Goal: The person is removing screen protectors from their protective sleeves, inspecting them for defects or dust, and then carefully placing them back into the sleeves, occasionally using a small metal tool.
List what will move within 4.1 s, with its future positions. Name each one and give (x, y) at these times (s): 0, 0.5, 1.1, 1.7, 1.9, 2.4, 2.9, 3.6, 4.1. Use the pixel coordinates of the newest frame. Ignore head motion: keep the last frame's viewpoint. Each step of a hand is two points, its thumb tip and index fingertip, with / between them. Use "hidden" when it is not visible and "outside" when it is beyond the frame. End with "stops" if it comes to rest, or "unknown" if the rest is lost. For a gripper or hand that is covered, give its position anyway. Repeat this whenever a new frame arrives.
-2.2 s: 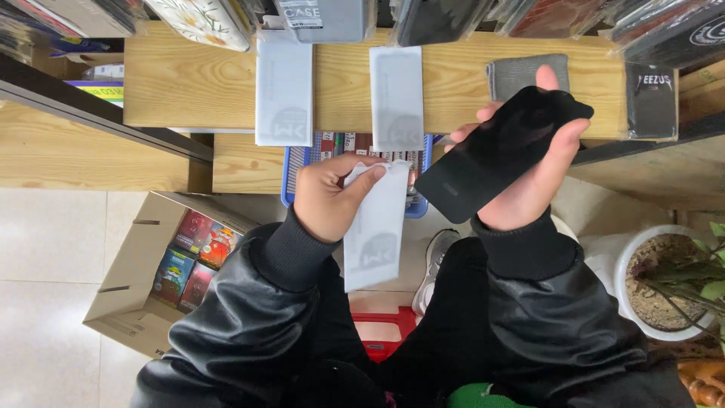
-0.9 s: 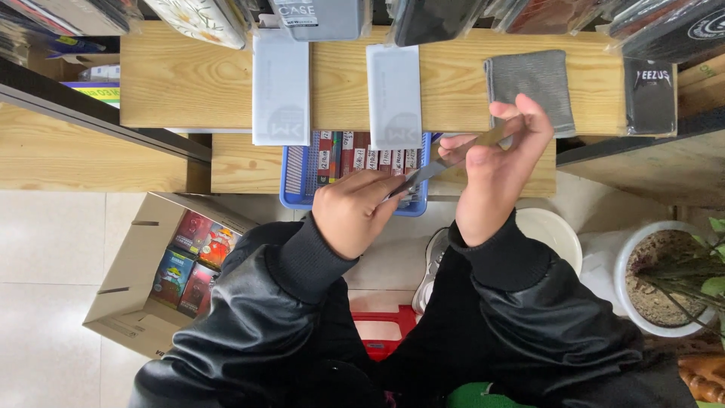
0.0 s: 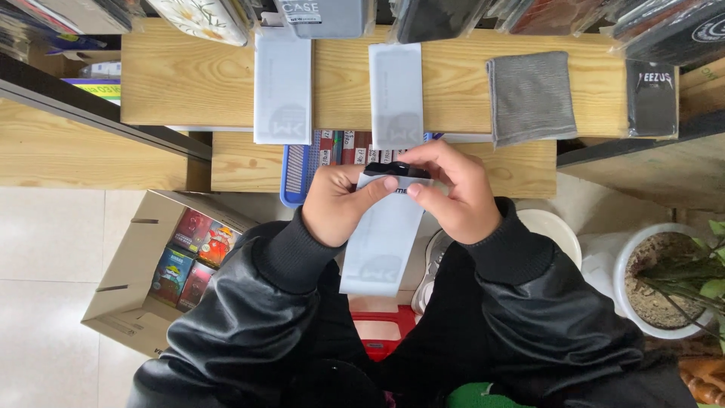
white protective sleeve: (382, 235) (382, 231) (381, 227) (385, 210) (384, 213) (382, 210) (361, 191) (371, 183) (392, 209)
left hand: (403, 173)/(397, 190) (393, 170)/(394, 171) (386, 166)/(384, 167) (408, 189)/(400, 176) (407, 190)/(396, 176) (401, 176)/(393, 163) (317, 138)/(331, 161) (357, 147)/(359, 169) (403, 178)/(384, 199)
right hand: (409, 184)/(400, 157) (399, 195)/(395, 167) (401, 187)/(398, 167) (412, 173)/(407, 161) (410, 175)/(402, 170) (407, 165)/(409, 141) (356, 239)/(347, 225) (363, 232)/(348, 209) (422, 155)/(418, 176)

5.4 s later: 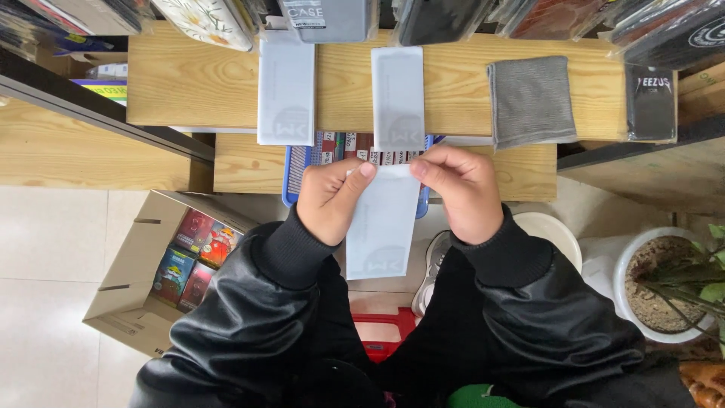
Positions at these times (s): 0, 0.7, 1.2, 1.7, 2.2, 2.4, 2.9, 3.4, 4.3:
white protective sleeve: (382, 221) (341, 171) (338, 111) (283, 89) (287, 87) (287, 71) (284, 89) stops
left hand: (367, 163)/(367, 196) (252, 111)/(291, 110) (321, 121)/(324, 123) (260, 102)/(264, 68) (277, 96)/(270, 80) (330, 95)/(314, 78) (491, 357)/(487, 355) (475, 397)/(466, 392) outside
right hand: (413, 160)/(408, 171) (362, 221)/(368, 251) (381, 182)/(375, 202) (366, 221)/(366, 212) (377, 213)/(375, 210) (400, 169)/(404, 175) (389, 126)/(426, 108) (403, 128)/(432, 98) (417, 113)/(429, 128)

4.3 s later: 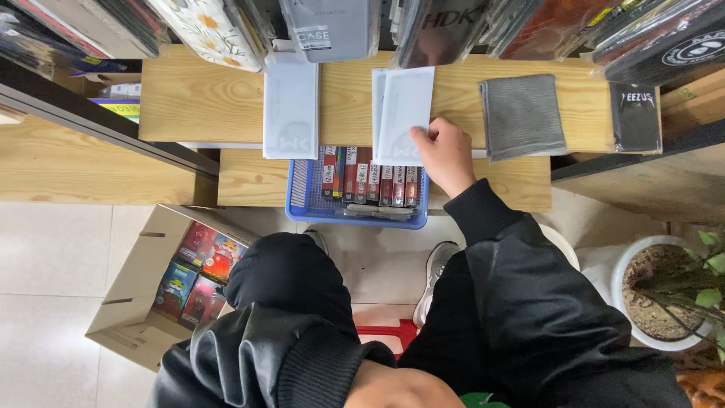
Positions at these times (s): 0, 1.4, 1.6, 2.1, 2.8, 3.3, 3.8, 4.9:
white protective sleeve: (406, 116) (413, 162) (380, 181) (380, 195) (381, 193) (380, 204) (391, 215) (422, 269)
black glass screen protector with eagle logo: hidden hidden hidden hidden (383, 115) (382, 129) (399, 138) (452, 191)
left hand: outside (360, 158)/(342, 177) (338, 147)/(374, 126) (328, 149)/(420, 164) (341, 164)/(431, 184) (339, 183)/(421, 170) (358, 186)/(434, 185) (404, 226)/(462, 232)
right hand: (414, 128)/(425, 142) (430, 194)/(425, 207) (408, 210)/(405, 221) (377, 250)/(382, 266) (380, 244)/(377, 246) (372, 253)/(371, 249) (370, 256)/(369, 253) (473, 219)/(426, 158)

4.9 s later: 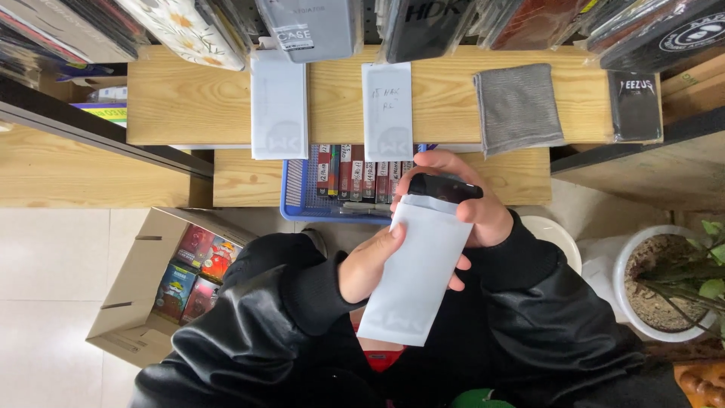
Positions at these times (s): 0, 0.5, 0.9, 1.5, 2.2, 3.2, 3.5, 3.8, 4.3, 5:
white protective sleeve: (416, 270) (421, 277) (423, 283) (427, 286) (411, 295) (380, 296) (375, 296) (366, 293) (341, 275) (359, 294)
black glass screen protector with eagle logo: (444, 189) (456, 189) (471, 182) (473, 185) (443, 204) (385, 216) (382, 217) (374, 215) (340, 194) (370, 216)
left hand: (396, 226)/(457, 230) (403, 235)/(467, 248) (411, 242)/(468, 259) (421, 251)/(473, 253) (400, 209)/(473, 232) (343, 172)/(415, 185) (343, 176)/(390, 167) (330, 172)/(373, 158) (296, 147)/(354, 134) (332, 166)/(383, 157)
right hand: (466, 217)/(417, 156) (505, 182)/(444, 145) (537, 148)/(474, 131) (544, 144)/(469, 131) (507, 127)/(448, 120) (418, 198)/(404, 137) (412, 213)/(392, 151) (397, 237)/(370, 178) (372, 302)/(334, 246) (388, 261)/(351, 215)

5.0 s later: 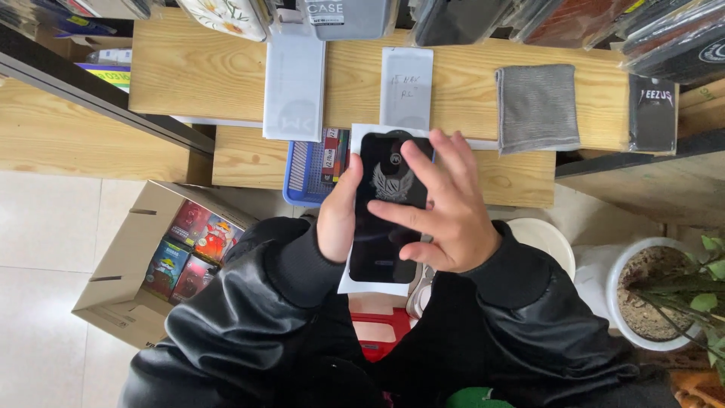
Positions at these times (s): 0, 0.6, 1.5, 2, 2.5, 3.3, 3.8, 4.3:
white protective sleeve: (374, 287) (374, 283) (370, 295) (329, 194) (370, 289) (372, 288) (381, 288) (339, 202)
black glass screen protector with eagle logo: (390, 207) (387, 201) (400, 225) (368, 185) (388, 211) (397, 219) (390, 207) (378, 196)
left hand: (356, 153)/(408, 148) (353, 151)/(414, 158) (388, 174)/(444, 203) (320, 136)/(398, 151) (363, 162)/(412, 154) (377, 179)/(432, 169) (351, 164)/(419, 166) (341, 148)/(390, 144)
right hand: (408, 255)/(370, 206) (418, 257)/(396, 183) (448, 218)/(420, 150) (371, 316)/(332, 269) (395, 276)/(359, 215) (433, 217)/(424, 147) (439, 206)/(437, 134) (424, 234)/(412, 150)

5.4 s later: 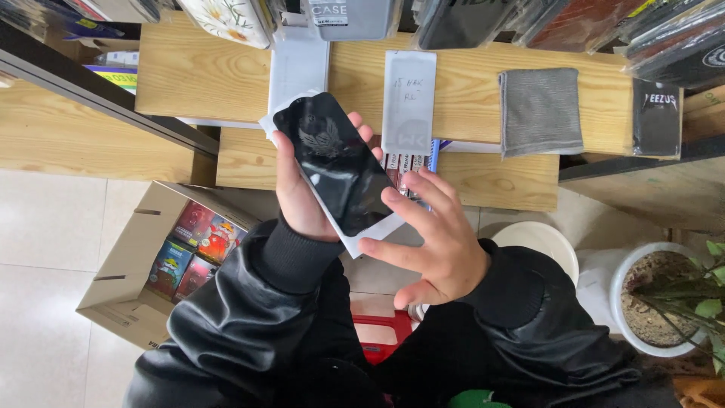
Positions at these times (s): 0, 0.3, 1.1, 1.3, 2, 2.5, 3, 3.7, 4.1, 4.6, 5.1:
white protective sleeve: (340, 221) (336, 212) (345, 244) (351, 247) (359, 194) (385, 205) (400, 211) (376, 195) (369, 191) stops
black glass screen protector with eagle logo: (336, 164) (343, 164) (336, 168) (345, 169) (386, 194) (410, 203) (427, 208) (466, 192) (470, 196) (467, 195) (465, 193)
left hand: (276, 134)/(355, 120) (285, 135)/(358, 124) (272, 132)/(357, 124) (286, 135)/(365, 128) (376, 176)/(393, 149) (411, 246)/(400, 134) (435, 261)/(420, 147) (385, 176)/(391, 140) (356, 159)/(392, 143) (359, 158)/(386, 141) (361, 160)/(384, 142)
right hand: (405, 308)/(361, 246) (404, 298)/(363, 242) (431, 288)/(394, 223) (422, 297)/(381, 236) (419, 295)/(374, 236) (447, 276)/(399, 217) (472, 217)/(456, 149) (527, 147)/(466, 121) (529, 156)/(461, 124) (528, 167)/(462, 125) (523, 165)/(463, 124)

